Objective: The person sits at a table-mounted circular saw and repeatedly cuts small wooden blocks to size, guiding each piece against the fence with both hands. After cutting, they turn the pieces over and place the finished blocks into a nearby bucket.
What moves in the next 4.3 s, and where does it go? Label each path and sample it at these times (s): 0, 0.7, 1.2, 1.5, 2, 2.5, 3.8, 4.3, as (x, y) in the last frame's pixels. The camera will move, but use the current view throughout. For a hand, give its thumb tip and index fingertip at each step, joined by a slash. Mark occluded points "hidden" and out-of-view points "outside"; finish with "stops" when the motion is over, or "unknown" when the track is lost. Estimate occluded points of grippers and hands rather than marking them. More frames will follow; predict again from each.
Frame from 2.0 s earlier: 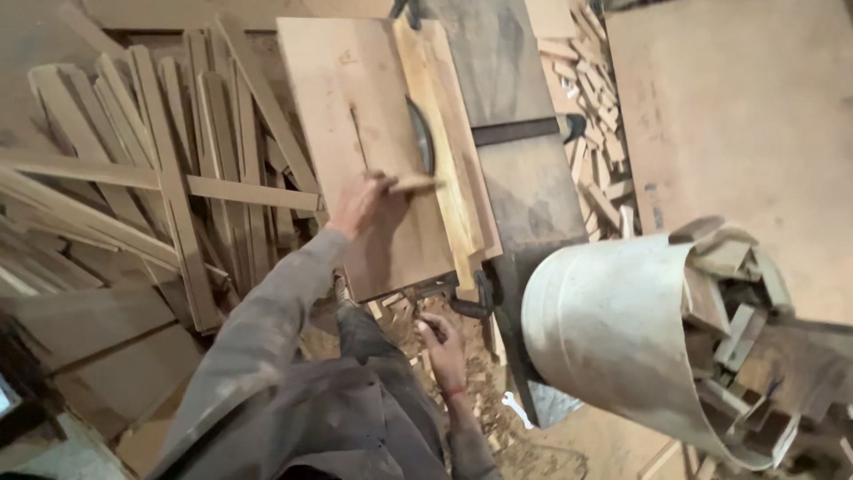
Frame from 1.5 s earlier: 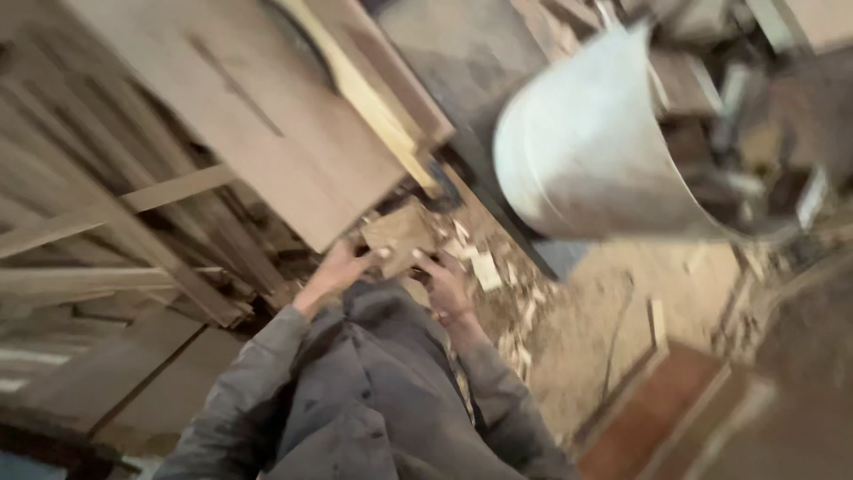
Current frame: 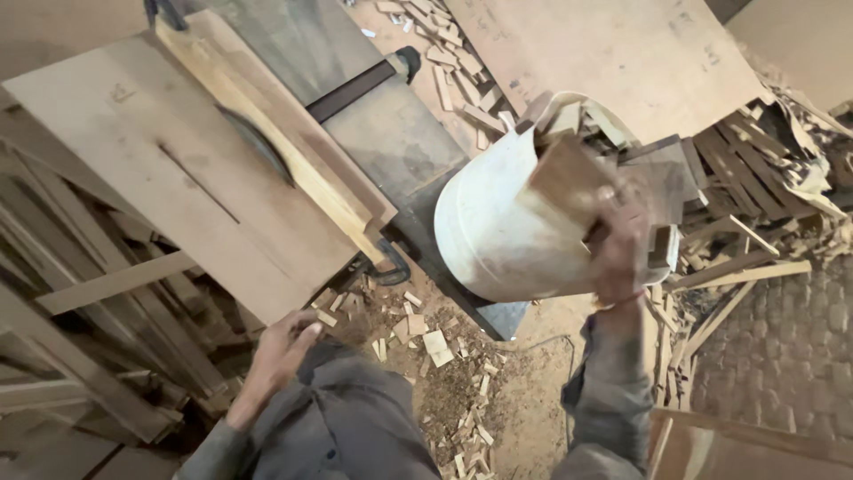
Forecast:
wooden block with pale edges: (570, 187) (363, 271) (361, 278) (358, 266) (363, 284) (354, 242) (344, 207) (345, 203)
left hand: (316, 328)/(317, 320) (327, 289)/(331, 268) (328, 295)/(328, 263) (338, 294)/(336, 277) (320, 314)/(335, 294) (308, 292)/(308, 275) (360, 247)/(341, 218) (373, 238)/(344, 214)
right hand: (602, 201)/(593, 177) (387, 293)/(387, 292) (386, 266)/(377, 259) (378, 274)/(374, 260) (392, 265)/(373, 256) (372, 236)/(372, 223) (360, 201)/(359, 195) (359, 205)/(367, 198)

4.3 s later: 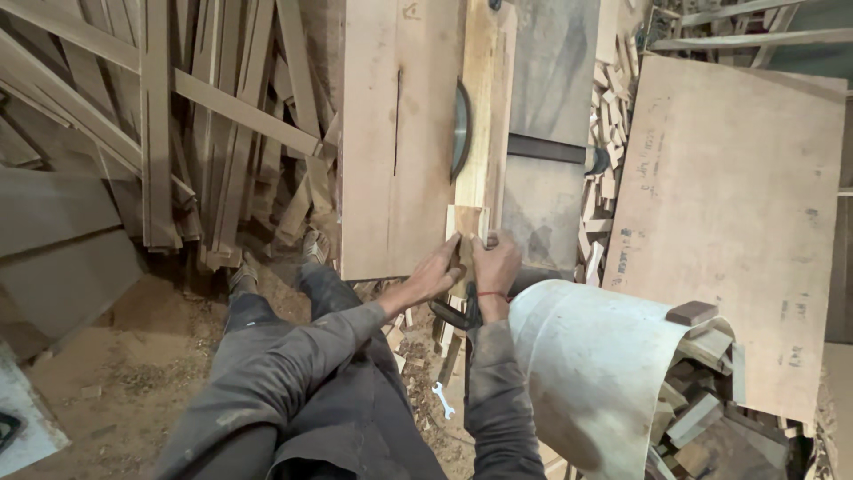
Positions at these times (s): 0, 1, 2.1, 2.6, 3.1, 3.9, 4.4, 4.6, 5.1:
wooden block with pale edges: (467, 224) (472, 186) (476, 158) (483, 128) (454, 242) (441, 274) (468, 221) (466, 218) (468, 192)
left hand: (462, 270)/(456, 230) (473, 232)/(465, 191) (484, 222)/(485, 172) (479, 237)/(481, 199) (435, 250)/(441, 228) (417, 274)/(414, 270) (453, 256)/(460, 223) (454, 260)/(460, 227) (463, 240)/(464, 206)
right hand: (474, 236)/(485, 236) (480, 196)/(494, 198) (484, 160)/(499, 160) (483, 126)/(497, 128) (456, 252)/(453, 236) (456, 314)/(472, 300) (479, 234)/(483, 229) (478, 231)/(483, 231) (482, 202)/(489, 204)

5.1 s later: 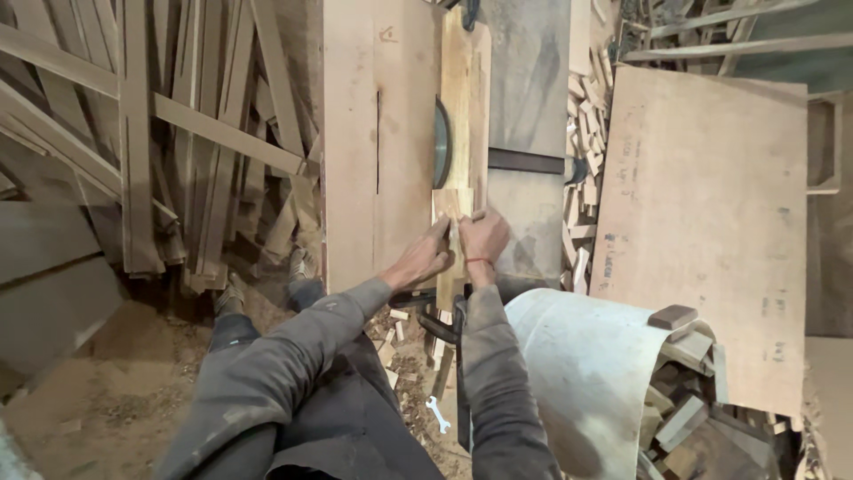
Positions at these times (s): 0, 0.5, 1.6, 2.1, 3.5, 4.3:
wooden block with pale edges: (452, 207) (455, 194) (463, 159) (479, 136) (427, 289) (453, 227)
left hand: (448, 253)/(448, 220) (454, 258)/(455, 226) (465, 258)/(469, 219) (413, 276)/(415, 235) (415, 280)/(425, 271) (456, 277)/(448, 232)
right hand: (466, 215)/(473, 217) (470, 200)/(475, 202) (472, 162)/(477, 163) (488, 136)/(499, 137) (443, 297)/(447, 280) (456, 236)/(471, 237)

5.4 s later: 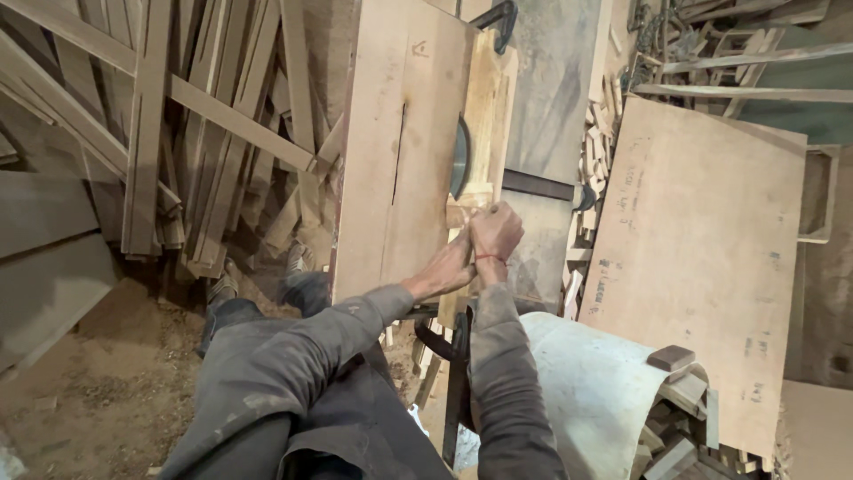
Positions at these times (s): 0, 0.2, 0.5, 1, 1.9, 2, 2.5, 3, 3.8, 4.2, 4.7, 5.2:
wooden block with pale edges: (469, 205) (469, 202) (470, 197) (480, 177) (441, 280) (444, 276) (462, 246) (465, 230) (469, 206) (470, 200) (480, 182) (440, 309)
left hand: (482, 264)/(477, 216) (486, 259)/(479, 216) (485, 254)/(480, 211) (488, 236)/(488, 190) (430, 295)/(431, 291) (432, 295)/(435, 292) (459, 293)/(463, 251) (472, 283)/(464, 232) (475, 269)/(477, 218) (480, 262)/(479, 211) (486, 244)/(482, 195) (426, 302)/(425, 290)
right hand: (477, 209)/(489, 211) (478, 206)/(490, 208) (476, 201)/(490, 204) (480, 178)/(492, 180) (448, 307)/(451, 297) (455, 294)/(460, 287) (474, 252)/(479, 255) (484, 235)/(484, 236) (483, 208)/(491, 209) (482, 200)/(492, 203) (486, 179)/(493, 180) (462, 319)/(467, 307)

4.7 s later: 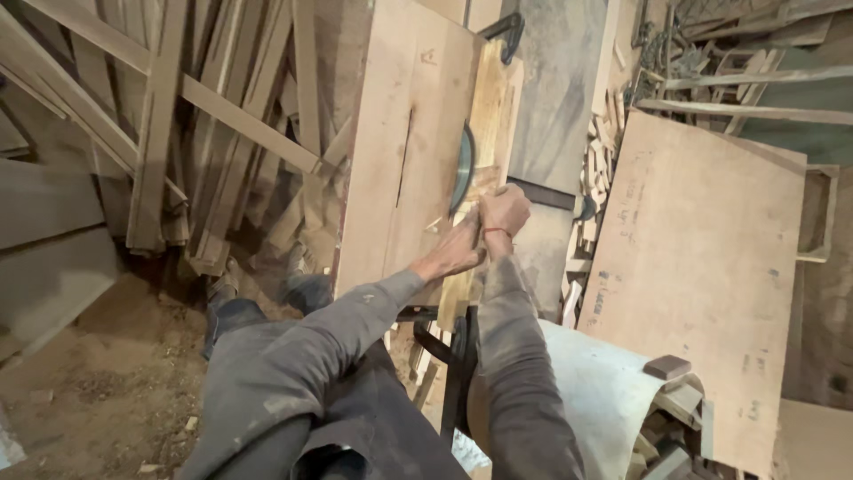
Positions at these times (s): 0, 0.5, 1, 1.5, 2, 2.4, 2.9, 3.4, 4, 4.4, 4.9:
wooden block with pale edges: (482, 188) (440, 312) (426, 331) (416, 392) hidden hidden hidden hidden hidden hidden hidden
brown wooden block with dark knot: outside outside outside outside outside outside (517, 402) (473, 387) (453, 355) (435, 341) (420, 338)
left hand: (487, 249)/(484, 201) (426, 304)/(425, 293) (395, 327)/(409, 309) (366, 354)/(372, 340) (370, 346)/(379, 330) (384, 351)/(389, 338) (476, 368)/(485, 345) (422, 368)/(450, 360) (416, 345)/(420, 332) (415, 344)/(420, 322) (404, 324)/(411, 326)
right hand: (489, 185)/(495, 187) (461, 322)/(467, 312) (419, 386)/(432, 372) (403, 425)/(405, 417) outside outside (520, 411)/(521, 385) (469, 389)/(488, 384) (453, 377)/(463, 359) (453, 357)/(446, 342) (443, 344)/(428, 337)

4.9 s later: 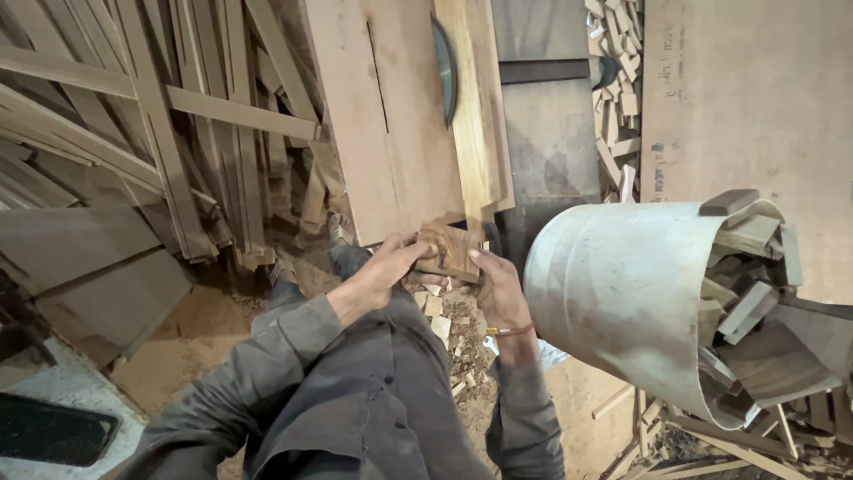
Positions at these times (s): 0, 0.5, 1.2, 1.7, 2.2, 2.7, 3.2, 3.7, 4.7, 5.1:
brown wooden block with dark knot: (448, 251) (447, 238) (448, 232) (456, 233) (466, 218) (477, 174) (477, 160) (473, 131) (470, 108) (468, 98)
left hand: (432, 245)/(442, 246) (430, 242)/(434, 236) (431, 252)/(438, 218) (430, 246)/(435, 224) (407, 228)/(408, 189) (470, 208)/(468, 171) (483, 210)/(472, 173) (483, 177)/(469, 136) (486, 169)/(481, 121) (489, 158)/(477, 108)
right hand: (477, 253)/(462, 252) (469, 248)/(460, 241) (466, 249)/(457, 234) (465, 252)/(464, 234) (479, 220)/(485, 206) (483, 182)/(496, 175) (485, 166)/(495, 165) (483, 135)/(497, 135) (479, 108)/(494, 107) (479, 95)/(494, 94)

